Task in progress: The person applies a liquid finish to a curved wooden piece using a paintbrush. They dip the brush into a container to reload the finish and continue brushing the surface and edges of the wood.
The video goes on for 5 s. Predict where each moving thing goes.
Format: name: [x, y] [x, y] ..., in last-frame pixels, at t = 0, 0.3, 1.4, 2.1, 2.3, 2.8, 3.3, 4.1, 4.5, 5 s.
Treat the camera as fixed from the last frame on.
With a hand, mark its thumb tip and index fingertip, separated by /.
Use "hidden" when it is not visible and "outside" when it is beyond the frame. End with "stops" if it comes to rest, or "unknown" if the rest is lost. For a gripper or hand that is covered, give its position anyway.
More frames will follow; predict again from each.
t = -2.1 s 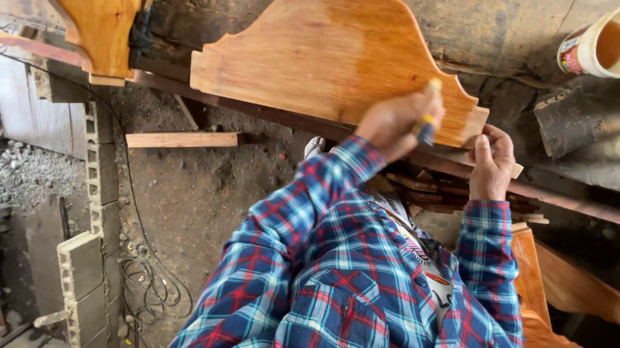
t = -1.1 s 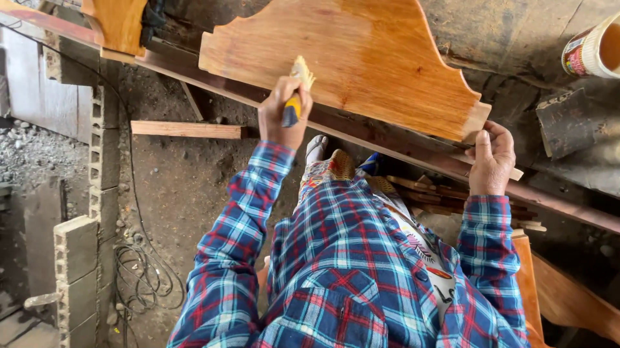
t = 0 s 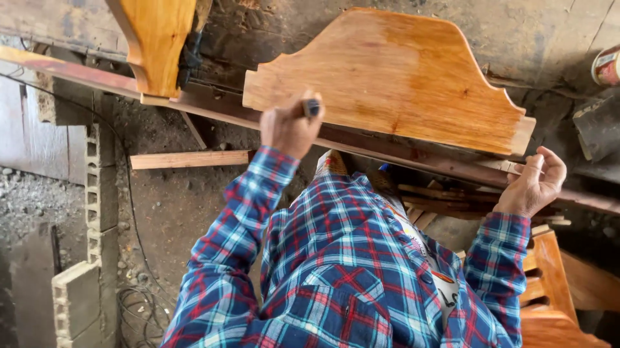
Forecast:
paintbrush with yellow and blue handle: [310, 107] [408, 138] [347, 111] [402, 141] [396, 133] [248, 102] [418, 135] [311, 124] [372, 116] [279, 90]
left hand: [323, 102]/[319, 107] [412, 141]/[410, 140] [350, 106]/[350, 106] [407, 153]/[412, 138] [410, 136]/[407, 133] [262, 93]/[262, 97] [426, 146]/[422, 144] [313, 131]/[319, 128] [386, 117]/[381, 119] [298, 95]/[293, 91]
right hand: [539, 158]/[539, 153] [499, 165]/[503, 161] [466, 167]/[470, 159] [445, 178]/[450, 169] [445, 182]/[450, 174] [434, 162]/[436, 154] [447, 184]/[451, 177] [431, 175]/[433, 166] [438, 190]/[441, 182] [428, 176]/[430, 168]

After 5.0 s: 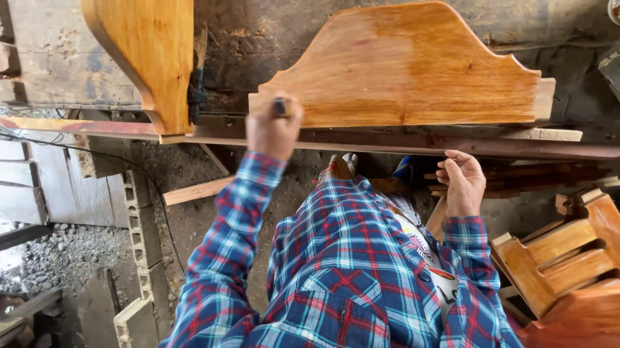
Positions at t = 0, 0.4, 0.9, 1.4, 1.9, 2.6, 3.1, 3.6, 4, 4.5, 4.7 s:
paintbrush with yellow and blue handle: [281, 106] [437, 89] [273, 96] [378, 108] [355, 90] [366, 128] [300, 119] [249, 121] [353, 128] [256, 115] [346, 112]
left hand: [300, 108]/[294, 105] [454, 94]/[445, 87] [280, 84]/[280, 87] [391, 121]/[384, 95] [360, 81]/[362, 80] [377, 128]/[374, 122] [311, 114]/[306, 116] [266, 109]/[265, 110] [366, 122]/[360, 120] [264, 104]/[265, 110] [354, 114]/[358, 118]
right hand: [448, 162]/[448, 153] [465, 176]/[467, 169] [441, 157]/[441, 149] [441, 162]/[440, 155] [442, 169]/[441, 163] [444, 165]/[443, 157] [436, 165]/[434, 159] [431, 167]/[430, 160] [431, 167]/[430, 160] [438, 170]/[436, 165] [440, 172]/[438, 167]

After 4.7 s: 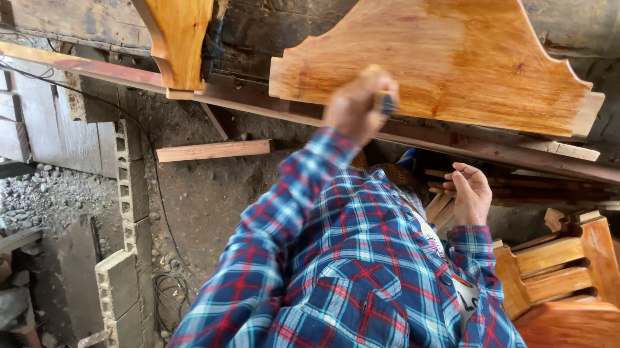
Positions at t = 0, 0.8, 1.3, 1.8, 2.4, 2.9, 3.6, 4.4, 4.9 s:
paintbrush with yellow and blue handle: [381, 95] [317, 70] [477, 86] [280, 74] [419, 94] [277, 63] [441, 57] [326, 99] [279, 97]
left hand: [388, 98]/[393, 104] [331, 59]/[329, 66] [497, 83]/[484, 93] [285, 57]/[281, 78] [417, 73]/[415, 89] [286, 48]/[287, 56] [462, 51]/[460, 54] [341, 96]/[333, 105] [292, 86]/[290, 87]
right hand: [457, 172]/[455, 167] [476, 188]/[475, 182] [495, 197]/[494, 192] [477, 180]/[475, 174] [466, 184]/[466, 178] [472, 186]/[471, 181] [491, 205]/[490, 201] [477, 184]/[475, 178] [477, 175]/[475, 171]

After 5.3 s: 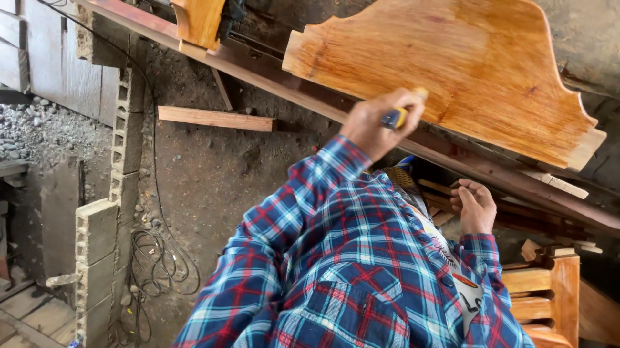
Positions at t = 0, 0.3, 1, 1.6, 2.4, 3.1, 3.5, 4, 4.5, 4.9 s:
paintbrush with yellow and blue handle: [403, 110] [309, 55] [462, 98] [441, 57] [393, 11] outside [531, 71] [367, 34] [373, 88] [363, 112]
left hand: [413, 112]/[411, 116] [324, 45]/[325, 47] [479, 98]/[481, 91] [457, 69]/[459, 53] [407, 4]/[406, 2] outside [534, 61]/[531, 55] [378, 30]/[375, 25] [370, 74]/[368, 78] [361, 99]/[362, 102]
right hand: [463, 187]/[461, 183] [465, 191]/[463, 186] [460, 202]/[461, 196] [473, 204]/[473, 197] [479, 210]/[480, 204] [483, 207]/[485, 201] [486, 201]/[488, 196] [601, 181]/[614, 174] outside outside

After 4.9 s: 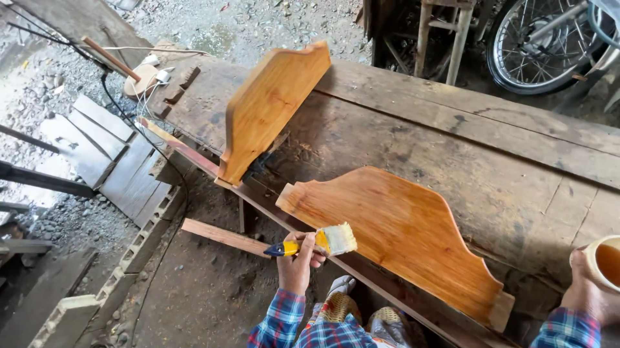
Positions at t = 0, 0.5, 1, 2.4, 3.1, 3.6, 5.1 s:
paintbrush with yellow and blue handle: [312, 245] [332, 248] [352, 275] [355, 304] [362, 295] [370, 293] [368, 345]
white plastic cup of wood finish: [604, 266] [535, 275] [405, 285] [371, 307] [378, 308] [376, 306] [377, 330]
left hand: [310, 235]/[314, 238] [337, 242]/[337, 243] [368, 275]/[366, 274] [373, 311]/[379, 315] [378, 297]/[380, 301] [386, 300]/[381, 302] outside/[384, 333]
right hand: [579, 246]/[598, 253] [485, 274]/[558, 273] [369, 300]/[424, 272] [345, 315]/[400, 309] [349, 311]/[409, 310] [354, 313]/[412, 312] [352, 321]/[401, 330]

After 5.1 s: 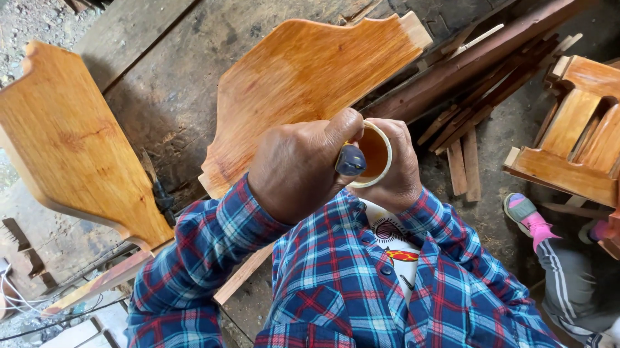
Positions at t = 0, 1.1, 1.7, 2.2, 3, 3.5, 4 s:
paintbrush with yellow and blue handle: [350, 159] [368, 177] [318, 150] [308, 151] [327, 151] [356, 163] [399, 146]
white plastic cup of wood finish: [367, 155] [360, 150] [362, 150] [354, 146] [357, 155] [362, 168] [389, 163]
left hand: [371, 157]/[351, 138] [356, 159]/[364, 146] [347, 141]/[349, 136] [326, 141]/[333, 138] [340, 148]/[344, 123] [372, 163]/[356, 136] [392, 153]/[391, 125]
right hand: [341, 172]/[369, 126] [340, 190]/[357, 134] [337, 161]/[363, 124] [324, 172]/[361, 119] [334, 176]/[362, 126] [335, 179]/[365, 136] [360, 180]/[386, 122]

